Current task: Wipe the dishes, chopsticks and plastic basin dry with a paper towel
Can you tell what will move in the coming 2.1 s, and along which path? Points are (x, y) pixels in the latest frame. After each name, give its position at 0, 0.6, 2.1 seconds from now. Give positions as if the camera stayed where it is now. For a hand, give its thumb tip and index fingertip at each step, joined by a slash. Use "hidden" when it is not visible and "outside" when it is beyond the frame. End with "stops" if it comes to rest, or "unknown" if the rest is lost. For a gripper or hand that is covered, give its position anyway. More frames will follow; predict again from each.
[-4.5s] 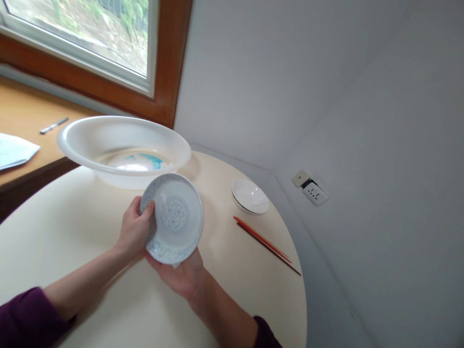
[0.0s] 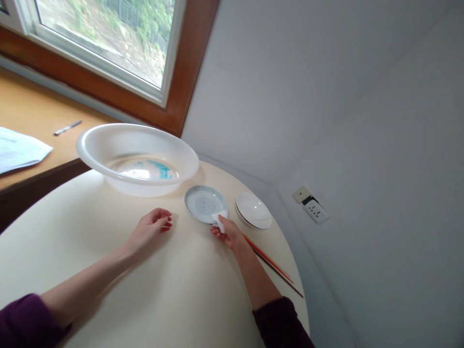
white paper towel: (220, 218) (264, 198) (247, 216)
right hand: (218, 216)/(213, 221) (261, 202)/(257, 197) (251, 218)/(246, 216)

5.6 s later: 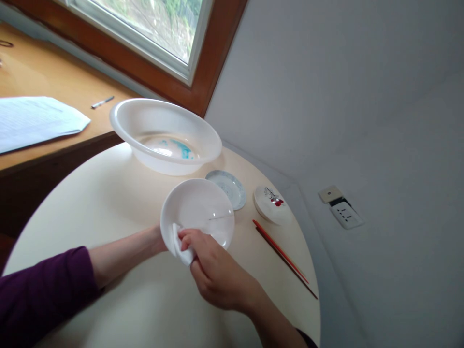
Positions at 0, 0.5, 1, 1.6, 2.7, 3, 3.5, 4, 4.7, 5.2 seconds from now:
plain white dish: hidden hidden (207, 229) (205, 230) (204, 226) (211, 221) (226, 222) (214, 199) (205, 194) (207, 189)
white paper towel: (181, 246) (220, 235) (228, 243) (222, 253) (224, 254) (225, 249) hidden hidden (235, 172) (184, 201)
right hand: (192, 262)/(177, 251) (219, 253)/(203, 241) (226, 256)/(213, 245) (216, 269)/(208, 257) (212, 270)/(207, 258) (216, 262)/(211, 253) (257, 249)/(227, 242) (250, 209)/(234, 200) (232, 184)/(228, 164) (173, 235)/(163, 209)

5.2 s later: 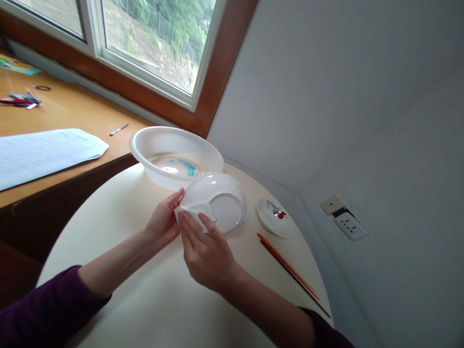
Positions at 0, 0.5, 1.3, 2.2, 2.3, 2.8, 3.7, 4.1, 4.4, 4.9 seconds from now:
plain white dish: (214, 203) (218, 209) (225, 213) (216, 215) (214, 213) (220, 211) (244, 201) (239, 200) (237, 200) (235, 198)
white paper towel: (194, 215) (249, 231) (197, 212) (215, 217) (233, 215) (212, 249) (233, 325) (240, 320) (238, 317) (238, 316)
left hand: (185, 192)/(204, 191) (186, 194)/(198, 190) (191, 200)/(200, 207) (190, 196)/(210, 201) (187, 194)/(207, 200) (203, 201)/(204, 206) (242, 218)/(232, 219) (237, 216)/(228, 216) (233, 214)/(227, 216) (230, 212)/(226, 211)
right hand: (185, 246)/(176, 222) (242, 252)/(237, 236) (189, 243)/(181, 220) (217, 243)/(207, 218) (225, 240)/(217, 214) (221, 283)/(203, 255) (241, 302)/(244, 317) (247, 307)/(252, 323) (247, 302)/(252, 321) (248, 295)/(246, 313)

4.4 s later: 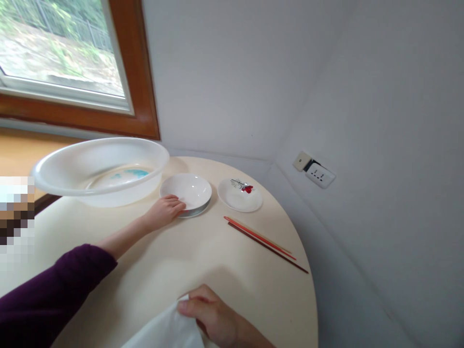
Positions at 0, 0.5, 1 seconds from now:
white paper towel: (167, 329) (167, 328) (265, 194)
left hand: (186, 209)/(183, 212) (184, 208)/(183, 207) (160, 225)/(166, 212)
right hand: (176, 308)/(192, 324) (177, 299)/(188, 316) (278, 199)/(264, 193)

